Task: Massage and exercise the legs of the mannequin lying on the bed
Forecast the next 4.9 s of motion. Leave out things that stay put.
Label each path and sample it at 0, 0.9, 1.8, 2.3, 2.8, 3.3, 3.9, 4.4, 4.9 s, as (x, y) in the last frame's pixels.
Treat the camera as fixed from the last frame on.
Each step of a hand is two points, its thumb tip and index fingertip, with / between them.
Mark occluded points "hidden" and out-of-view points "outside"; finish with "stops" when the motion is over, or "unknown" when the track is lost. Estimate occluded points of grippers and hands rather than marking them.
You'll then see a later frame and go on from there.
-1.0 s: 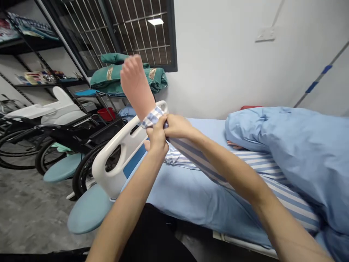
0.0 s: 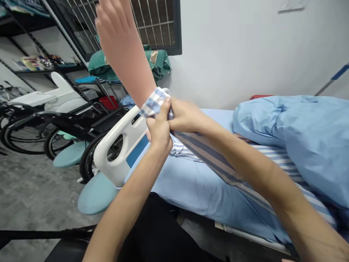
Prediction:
mannequin's left leg in striped pajamas: (221, 164) (215, 175) (221, 161) (220, 164) (212, 181) (215, 181) (209, 181) stops
mannequin's right leg in striped pajamas: (188, 153) (188, 153) (188, 153) (188, 153) (188, 153) (188, 153) (188, 153) (207, 148) (210, 147)
left hand: (163, 104)/(162, 110) (161, 156)/(161, 157) (175, 84)/(160, 86) unknown
right hand: (163, 124)/(164, 115) (161, 168)/(163, 159) (171, 107)/(174, 101) (164, 115)/(170, 101) (154, 167)/(158, 158) (154, 166)/(157, 158) (198, 139)/(200, 135) (207, 141)/(211, 145) (213, 156)/(214, 158)

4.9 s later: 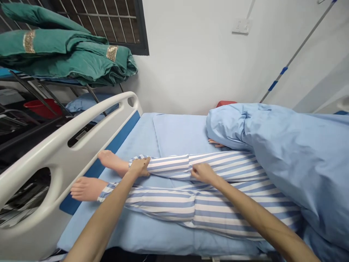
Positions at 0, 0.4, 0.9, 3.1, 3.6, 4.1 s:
mannequin's right leg in striped pajamas: (188, 166) (192, 153) (213, 131) (198, 143) (207, 133) (211, 130)
left hand: (147, 174)/(149, 162) (144, 156)/(146, 146) (170, 154)/(165, 143) unknown
right hand: (193, 172)/(194, 174) (196, 166)/(195, 166) (218, 147)/(216, 146) (201, 158)/(199, 155) (212, 146)/(206, 146) (217, 145)/(208, 142)

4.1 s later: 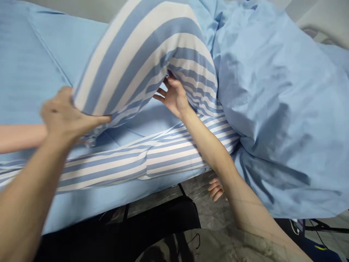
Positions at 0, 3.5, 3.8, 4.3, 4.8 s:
mannequin's right leg in striped pajamas: (158, 36) (138, 103) (139, 105) (141, 109) (138, 113)
left hand: (117, 119)/(90, 100) (24, 123)/(15, 98) (47, 126)/(41, 105) (60, 134)/(53, 110) (69, 188)/(66, 163)
right hand: (171, 74)/(159, 72) (151, 129)/(150, 119) (152, 133)/(149, 122) (152, 137)/(145, 127) (152, 136)/(149, 128)

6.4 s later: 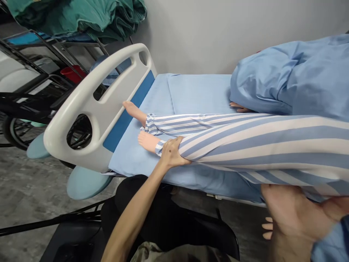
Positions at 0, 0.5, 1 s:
mannequin's left leg in striped pajamas: (273, 146) (268, 148) (252, 148)
left hand: (190, 160)/(186, 140) (199, 165)/(193, 146) (174, 157)/(175, 139)

